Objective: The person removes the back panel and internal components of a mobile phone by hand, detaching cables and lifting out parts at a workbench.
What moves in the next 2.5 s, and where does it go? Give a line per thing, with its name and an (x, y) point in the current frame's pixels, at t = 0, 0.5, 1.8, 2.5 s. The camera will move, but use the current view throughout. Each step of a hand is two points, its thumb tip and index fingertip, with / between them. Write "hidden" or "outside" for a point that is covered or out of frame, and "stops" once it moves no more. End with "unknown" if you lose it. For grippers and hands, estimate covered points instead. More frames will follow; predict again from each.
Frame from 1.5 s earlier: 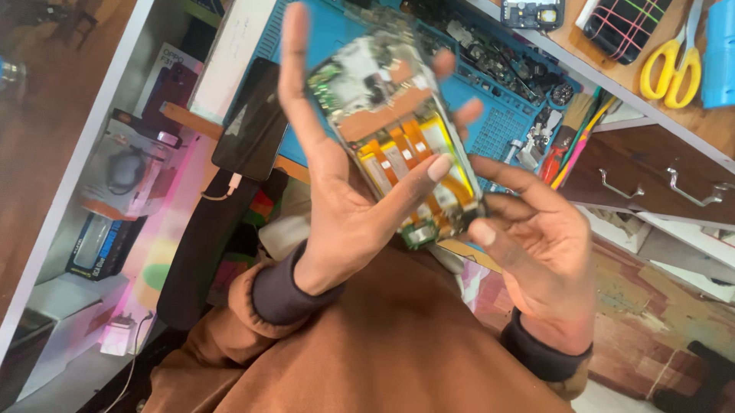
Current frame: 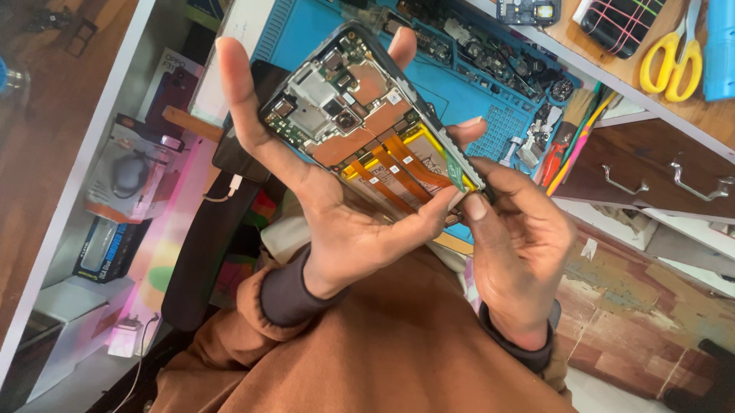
opened smartphone with exposed circuitry and battery: (370, 133) (364, 140) (351, 166) (360, 151)
left hand: (452, 187)/(229, 74) (449, 185)/(228, 94) (429, 244)/(218, 138) (453, 216)/(183, 126)
right hand: (473, 200)/(473, 161) (476, 203)/(475, 165) (484, 229)/(482, 181) (485, 207)/(485, 167)

